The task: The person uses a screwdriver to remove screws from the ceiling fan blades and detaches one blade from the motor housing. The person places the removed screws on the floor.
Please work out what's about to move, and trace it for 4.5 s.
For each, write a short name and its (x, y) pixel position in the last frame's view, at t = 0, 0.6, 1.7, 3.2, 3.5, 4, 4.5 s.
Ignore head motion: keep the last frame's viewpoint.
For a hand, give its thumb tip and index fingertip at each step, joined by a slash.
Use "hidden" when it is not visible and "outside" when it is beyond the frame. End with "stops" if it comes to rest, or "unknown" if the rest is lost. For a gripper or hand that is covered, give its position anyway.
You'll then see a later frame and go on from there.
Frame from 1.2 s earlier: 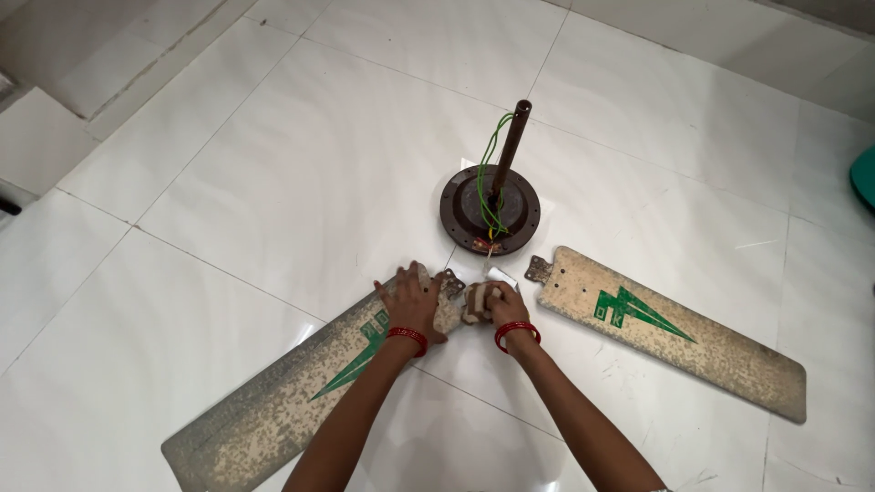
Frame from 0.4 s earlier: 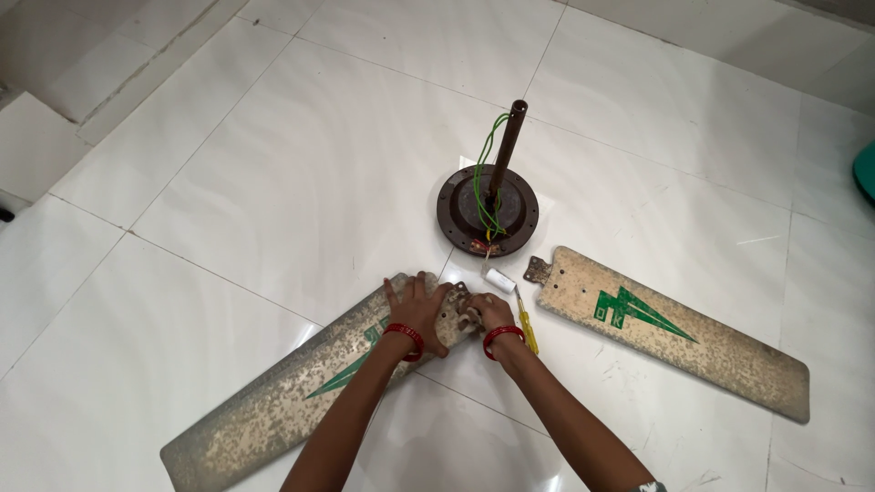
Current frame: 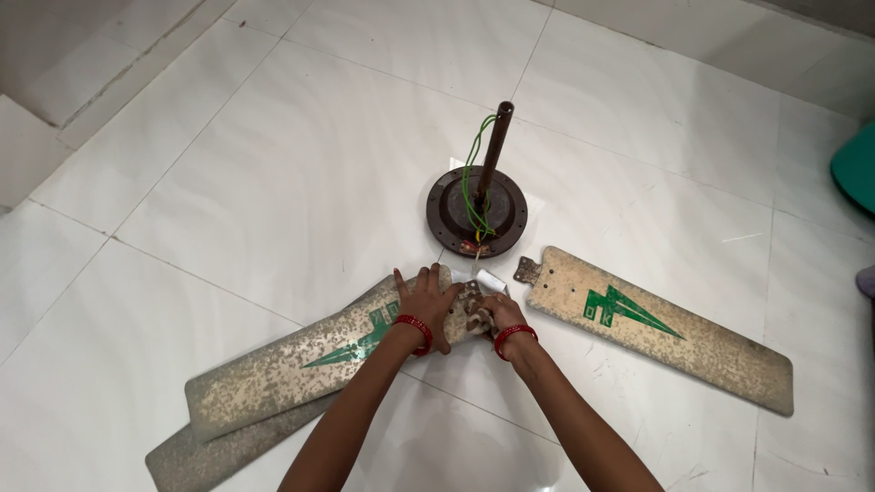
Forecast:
dusty fan blade with green logo: (323, 355) (329, 348) (290, 357) stops
dirty cleaning rag: (479, 316) (488, 303) (505, 223) hidden (491, 219) (490, 227) hidden
left hand: (439, 357)/(457, 286) (450, 346)/(463, 277) (442, 288)/(431, 227) (511, 125)/(515, 112) (507, 131)/(518, 108) (520, 126)/(516, 113) (522, 133)/(509, 120)
right hand: (484, 302)/(480, 303) (494, 288)/(494, 287) (494, 224)/(503, 209) (489, 162)/(505, 142) (482, 212)/(488, 192) (492, 228)/(499, 193) (494, 201)/(506, 184)

